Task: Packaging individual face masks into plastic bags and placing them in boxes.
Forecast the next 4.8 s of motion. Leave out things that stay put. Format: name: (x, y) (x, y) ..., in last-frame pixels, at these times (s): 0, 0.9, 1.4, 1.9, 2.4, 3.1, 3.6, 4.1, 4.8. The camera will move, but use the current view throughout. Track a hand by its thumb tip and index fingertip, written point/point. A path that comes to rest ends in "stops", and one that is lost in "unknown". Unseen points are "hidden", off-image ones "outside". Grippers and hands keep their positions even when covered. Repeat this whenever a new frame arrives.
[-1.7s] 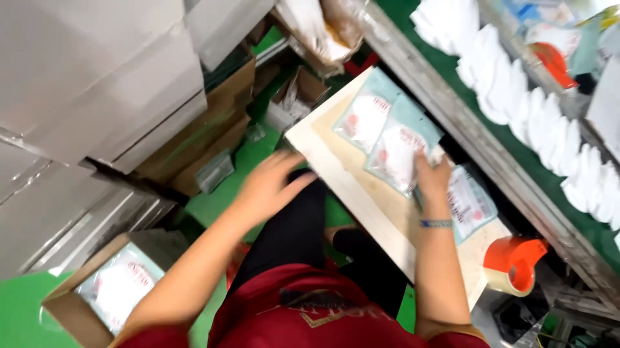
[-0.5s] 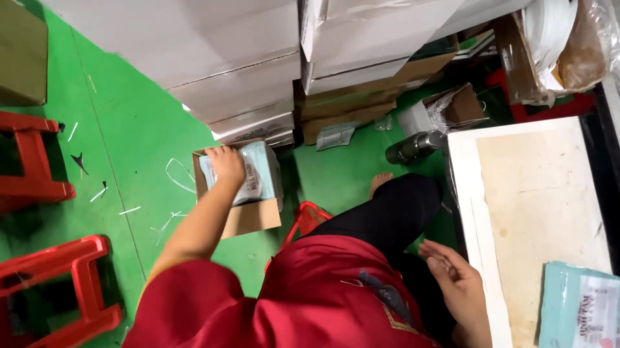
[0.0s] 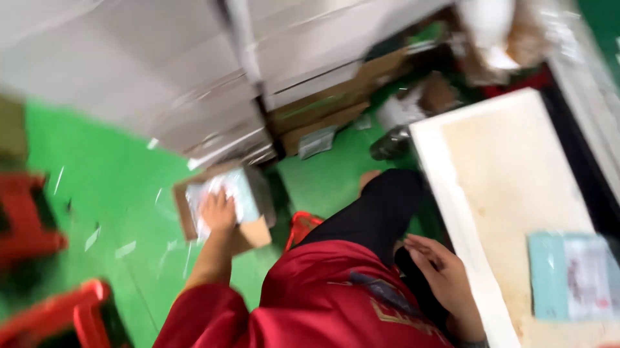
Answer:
stack of white face masks: hidden outside outside outside (522, 248) (514, 291) (518, 308) (581, 286) (576, 265)
teal plastic mask bag: (573, 276) (573, 276) (573, 276) (573, 276) (573, 276) (573, 276) (572, 276) (568, 301) (584, 288)
left hand: (232, 198)/(222, 187) outside outside (557, 239)/outside (475, 231)/(505, 214) (469, 273)/(502, 250) (493, 285)/(516, 278) (534, 264)/(543, 261) (524, 263)/(532, 259)
right hand: (412, 254)/(408, 238) outside outside (521, 245)/(540, 234) (481, 263)/(523, 243) (506, 276)/(513, 267) (546, 286)/(551, 284) (582, 296)/(580, 284) (525, 273)/(561, 265)

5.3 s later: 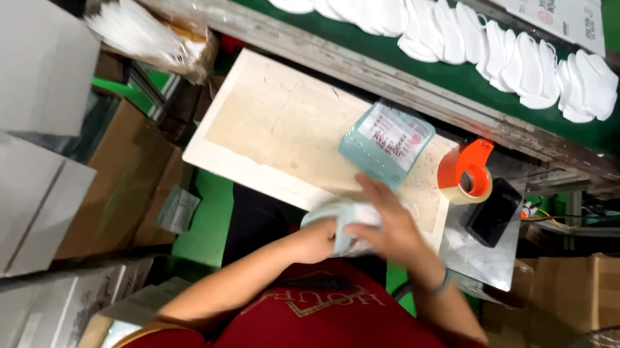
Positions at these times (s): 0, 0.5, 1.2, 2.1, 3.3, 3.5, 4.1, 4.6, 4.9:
stack of white face masks: (356, 227) (326, 238) outside hidden hidden hidden hidden hidden hidden
teal plastic mask bag: (354, 227) (313, 235) outside hidden hidden hidden hidden hidden hidden
stack of white face masks: hidden hidden hidden outside (305, 163) (306, 181) (314, 185) (343, 207) (345, 213)
left hand: (346, 238)/(354, 231) (314, 219)/(309, 216) outside (201, 137)/(203, 125) (293, 180)/(299, 130) (302, 197)/(302, 154) (303, 197)/(314, 167) (318, 224)/(328, 191) (327, 209)/(347, 179)
right hand: (344, 230)/(341, 198) (336, 214)/(333, 208) (225, 231)/(210, 226) (307, 104)/(308, 88) (322, 195)/(316, 156) (305, 193)/(312, 163) (315, 203)/(324, 178) (343, 212)/(343, 196) (380, 173)/(382, 168)

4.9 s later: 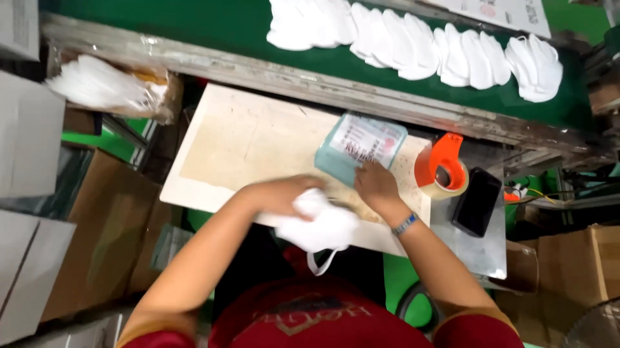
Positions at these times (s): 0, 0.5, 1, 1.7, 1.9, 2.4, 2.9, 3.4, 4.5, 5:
stack of white face masks: (320, 226) (345, 226) (313, 187) (325, 176) (323, 181) (351, 252) (313, 242) (288, 235) (230, 148) (230, 148)
teal plastic mask bag: (360, 148) (352, 154) (353, 180) (359, 163) (349, 162) (356, 250) (319, 233) (291, 227) (231, 143) (231, 143)
stack of white face masks: (308, 23) (308, 23) (308, 23) (308, 23) (308, 23) (308, 23) (308, 23) (308, 23) (230, 17) (325, 174)
left hand: (307, 224)/(322, 190) (338, 223)/(346, 197) (309, 188)/(313, 177) (322, 188)/(324, 179) (325, 203)/(332, 189) (346, 253)/(358, 243) (317, 215)/(312, 193) (269, 203)/(262, 196) (232, 29)/outside (298, 186)/(304, 146)
right hand: (356, 177)/(357, 172) (353, 170)/(350, 157) (349, 174)/(344, 168) (322, 199)/(327, 168) (331, 208)/(333, 180) (340, 256)/(341, 227) (340, 211)/(336, 201) (328, 193)/(325, 189) (253, 58)/(267, 34) (370, 202)/(342, 160)

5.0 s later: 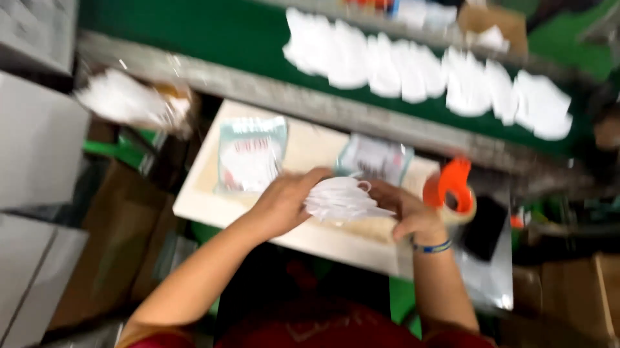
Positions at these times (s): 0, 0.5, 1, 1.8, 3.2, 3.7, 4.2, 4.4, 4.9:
stack of white face masks: (341, 200) (346, 240) (339, 238) (365, 262) (337, 223) (334, 217) (358, 209) (362, 271) (348, 284)
teal plastic mask bag: (374, 161) (374, 161) (374, 161) (374, 161) (375, 211) (370, 208) (355, 209) (357, 272) (346, 278)
left hand: (316, 213)/(324, 173) (331, 247)/(339, 208) (332, 264)/(331, 213) (335, 260)/(343, 231) (336, 217)/(339, 206) (346, 216)/(345, 200) (347, 224)/(358, 217) (361, 260)/(373, 259) (341, 253)/(335, 248)
right hand: (389, 234)/(360, 188) (353, 265)/(350, 214) (341, 262)/(342, 223) (349, 257)/(350, 237) (379, 204)/(370, 196) (350, 224)/(352, 194) (345, 245)/(344, 215) (357, 271)/(355, 233) (361, 246)/(359, 241)

